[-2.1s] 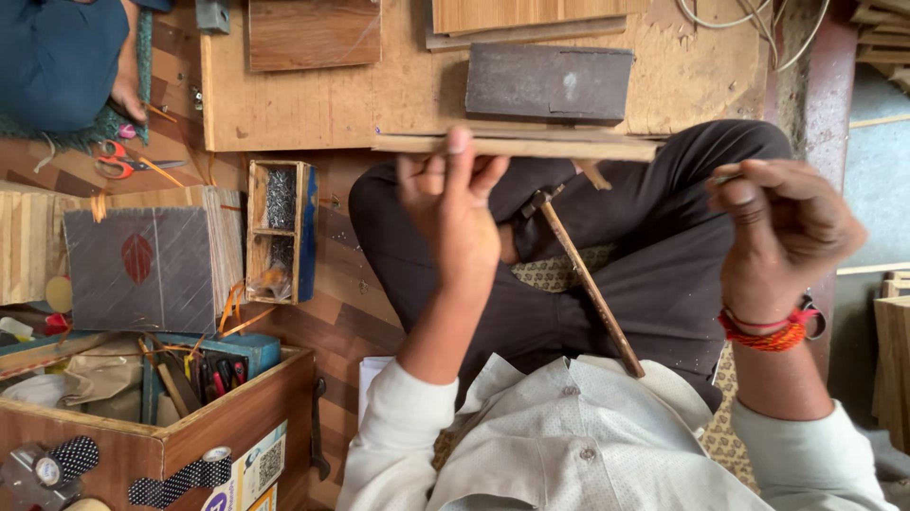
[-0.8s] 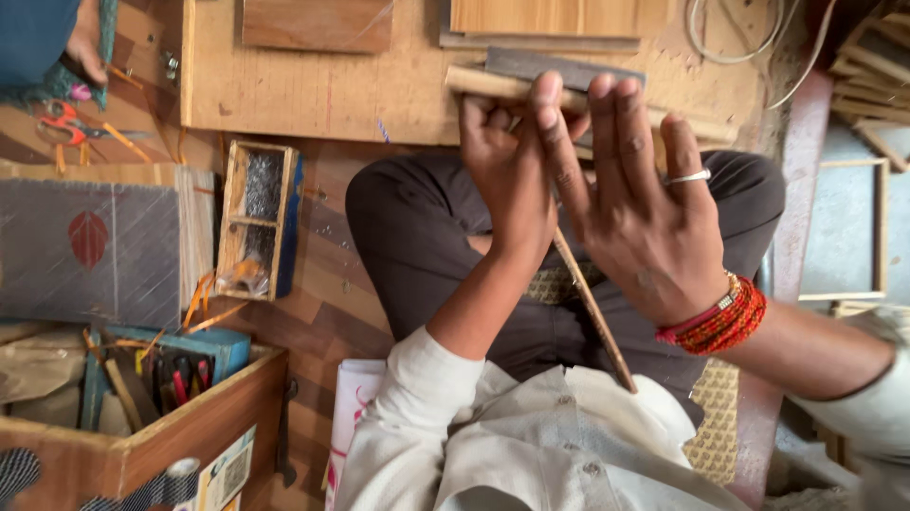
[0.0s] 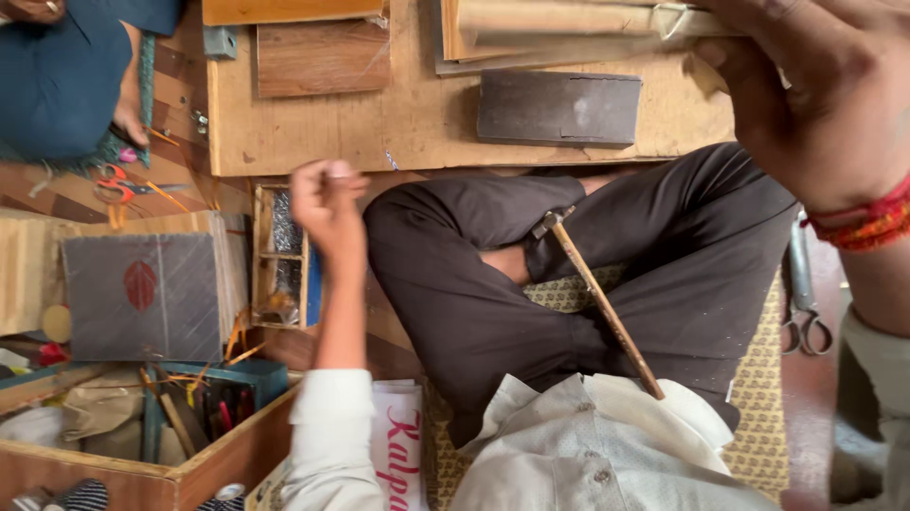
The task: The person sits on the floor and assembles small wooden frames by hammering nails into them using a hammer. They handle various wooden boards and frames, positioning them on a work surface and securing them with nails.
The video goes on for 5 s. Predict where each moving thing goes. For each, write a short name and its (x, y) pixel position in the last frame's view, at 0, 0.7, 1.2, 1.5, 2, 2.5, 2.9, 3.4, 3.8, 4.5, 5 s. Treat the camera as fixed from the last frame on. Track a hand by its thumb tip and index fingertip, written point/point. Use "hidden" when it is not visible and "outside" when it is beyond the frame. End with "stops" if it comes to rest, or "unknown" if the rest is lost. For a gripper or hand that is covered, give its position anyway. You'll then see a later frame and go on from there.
grey-beige laminate panel with wooden frame: (597, 23) (545, 54) (538, 45) (530, 52) (511, 87) (514, 88) (514, 89) (514, 86) (501, 38) (523, 49) (494, 60)
hammer with wooden handle: (600, 298) (600, 298) (600, 298) (600, 298) (600, 298) (600, 298) (600, 298) (600, 298) (603, 302) (629, 208) (619, 154)
left hand: (343, 170)/(339, 169) (295, 234)/(295, 230) (287, 206)/(275, 205) (425, 167)/(418, 159) (488, 170)/(484, 168) (490, 174)/(486, 170) (490, 174)/(486, 172) (489, 174)/(483, 171) (460, 107)/(456, 104) (529, 92)/(530, 83) (549, 102)/(541, 97)
right hand: (702, 58)/(681, 29) (611, 120)/(606, 86) (577, 127)/(598, 93) (565, 154)/(575, 117) (569, 169)/(580, 145) (567, 171)/(583, 145) (561, 172)/(583, 141) (561, 169)/(579, 138) (586, 288)/(588, 241) (639, 281)/(645, 228) (635, 220)/(640, 181)

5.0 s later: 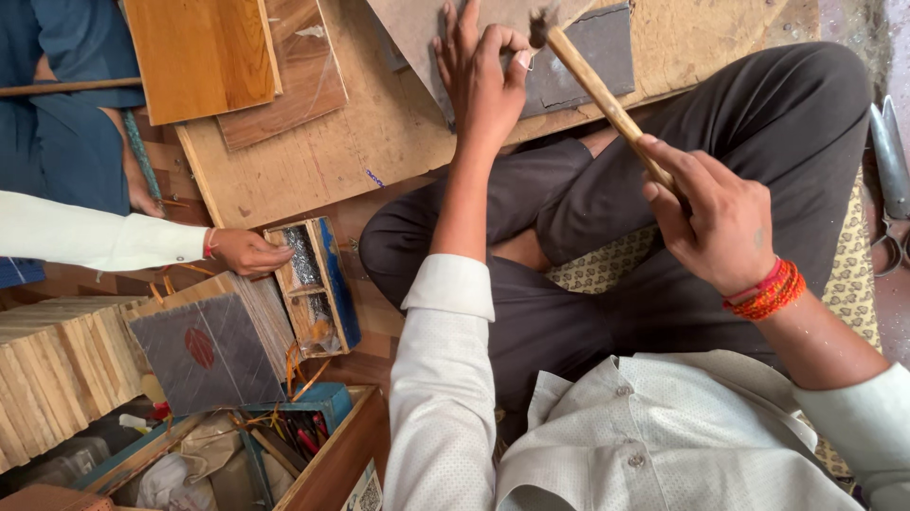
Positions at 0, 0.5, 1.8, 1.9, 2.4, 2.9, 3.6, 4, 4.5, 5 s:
grey-beige laminate panel with wooden frame: (448, 26) (443, 27) outside outside outside (490, 6) (514, 8) (463, 13) (441, 32) (452, 34)
hammer with wooden handle: (614, 114) (603, 109) (623, 111) (629, 152) (639, 266) stops
left hand: (526, 53)/(514, 51) (527, 53)/(513, 49) (517, 51)/(523, 30) (505, 60)/(524, 37) (444, 115)/(422, 98) (451, 116)/(438, 98) (476, 126)/(459, 108) (385, 143)/(371, 124) unknown
right hand: (651, 185)/(648, 140) (638, 172)/(630, 129) (662, 186)/(661, 141) (673, 225)/(668, 177) (688, 240)/(679, 213) (613, 18)/(629, 1) (518, 169)/(525, 146) (624, 29)/outside (587, 81)/(581, 51) (621, 247)/(619, 182)

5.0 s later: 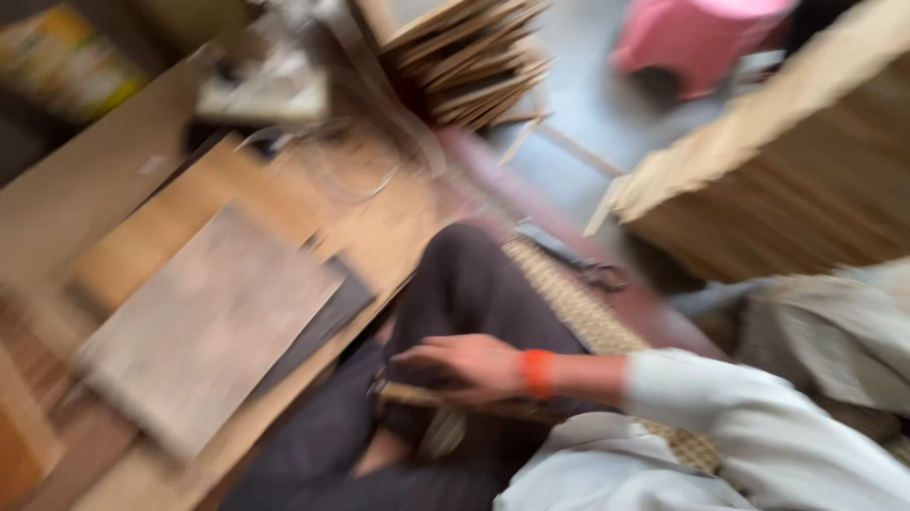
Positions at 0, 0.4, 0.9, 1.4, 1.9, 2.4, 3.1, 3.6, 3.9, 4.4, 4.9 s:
grey-beige laminate panel with wooden frame: (210, 326) (210, 326) (220, 350) (214, 346) (220, 350) (219, 351) (232, 339) (261, 330) stops
hammer with wooden handle: (448, 402) (437, 384) (409, 296) (393, 307) (421, 300) (394, 305) (400, 300) (396, 307) stops
right hand: (435, 399)/(401, 355) (497, 408)/(448, 361) (465, 341)/(443, 315) (454, 343)/(429, 318) (453, 342)/(435, 320) (454, 342)/(425, 321) (453, 344)/(424, 314) (449, 347)/(422, 320) (446, 348)/(419, 321) stops

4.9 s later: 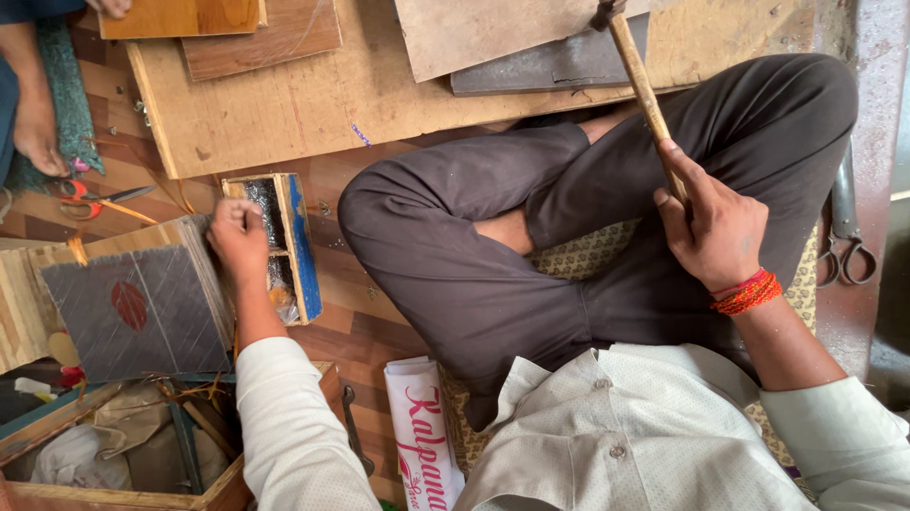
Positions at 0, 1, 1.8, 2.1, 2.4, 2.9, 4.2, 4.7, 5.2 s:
grey-beige laminate panel with wooden frame: (505, 28) (508, 23) (519, 22) (519, 13) (519, 5) (524, 1) outside (543, 10) (543, 10)
hammer with wooden handle: (653, 114) (623, 113) (670, 111) (619, 101) (620, 101) (622, 226) (616, 262) (596, 238) (602, 251)
left hand: (255, 201)/(252, 199) (537, 38)/(524, 32) (521, 44)/outside (517, 48)/outside (516, 46)/outside (517, 46)/(533, 33) (418, 65)/(406, 40) (277, 226)/(270, 215) (280, 226)/(277, 218)
right hand: (662, 194)/(667, 142) (652, 185)/(653, 137) (663, 183)/(673, 144) (648, 186)/(653, 149) (646, 187)/(647, 143) (656, 287)/(648, 235) (528, 121)/(534, 89) (587, 260)/(577, 216) (607, 282)/(593, 228)

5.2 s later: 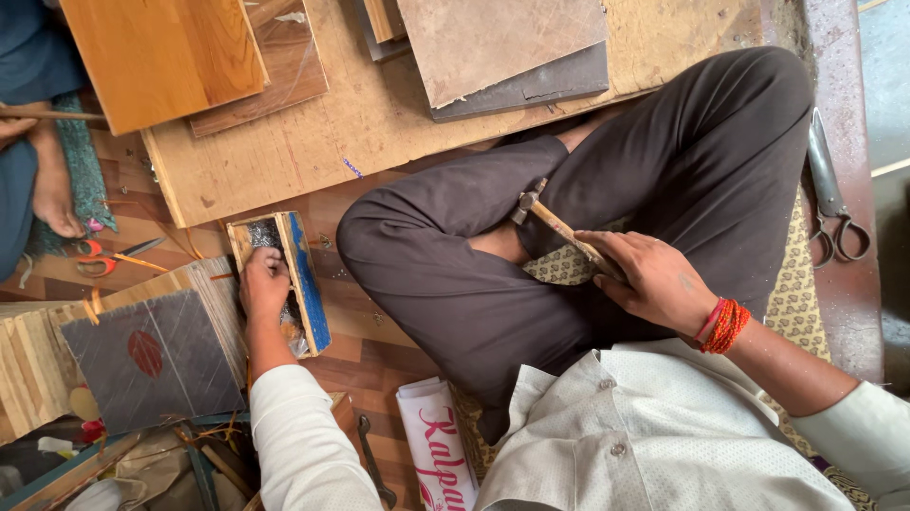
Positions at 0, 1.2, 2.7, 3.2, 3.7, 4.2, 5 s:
grey-beige laminate panel with wooden frame: (505, 40) (505, 40) (504, 36) (509, 46) (504, 23) outside (507, 211)
hammer with wooden handle: (590, 253) (595, 213) (606, 109) (662, 112) (594, 127) (609, 259) (658, 284)
left hand: (284, 262)/(281, 255) (310, 177)/(306, 170) (502, 73)/(490, 11) (506, 72)/(483, 7) (504, 72)/outside (454, 18)/outside (324, 92)/(367, 29)
right hand: (599, 282)/(578, 231) (608, 259)/(613, 193) (650, 180)/(646, 138) (660, 186)/(664, 148) (635, 202)/(627, 158) (633, 299)/(621, 263) (672, 169)/(616, 152)

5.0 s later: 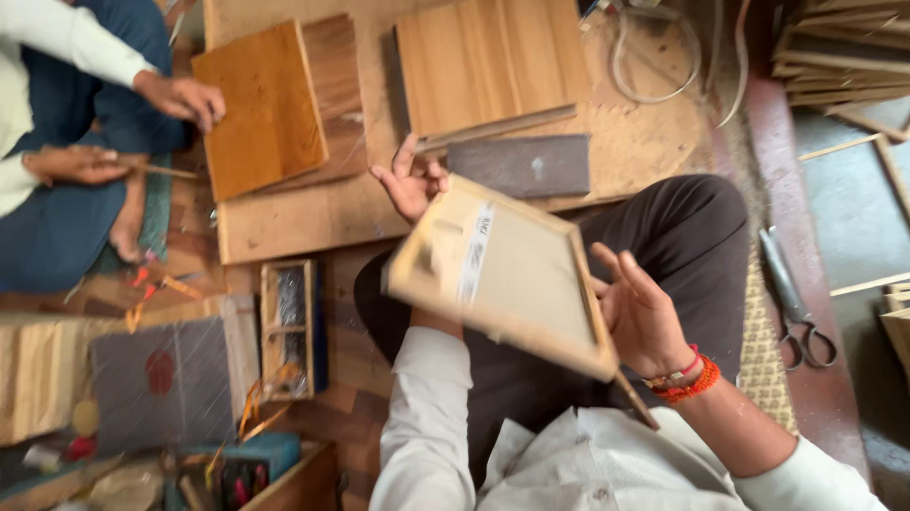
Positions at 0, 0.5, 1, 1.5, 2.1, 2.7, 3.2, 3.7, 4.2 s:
grey-beige laminate panel with wooden frame: (500, 277) (652, 233) outside outside outside outside outside hidden hidden
empty rectangular wooden frame: (860, 216) (860, 216) (860, 216) (860, 216) (862, 218) outside outside (775, 217) (700, 224)
left hand: (369, 173)/(409, 133) (436, 161)/(452, 112) (462, 213)/(451, 185) (468, 235)/(464, 214) (471, 235)/(466, 217) (466, 234)/(463, 215) (565, 214)/(563, 187) (583, 265)/(583, 218) (532, 262)/(531, 225)
right hand: (635, 258)/(596, 244) (707, 303)/(738, 236) unknown

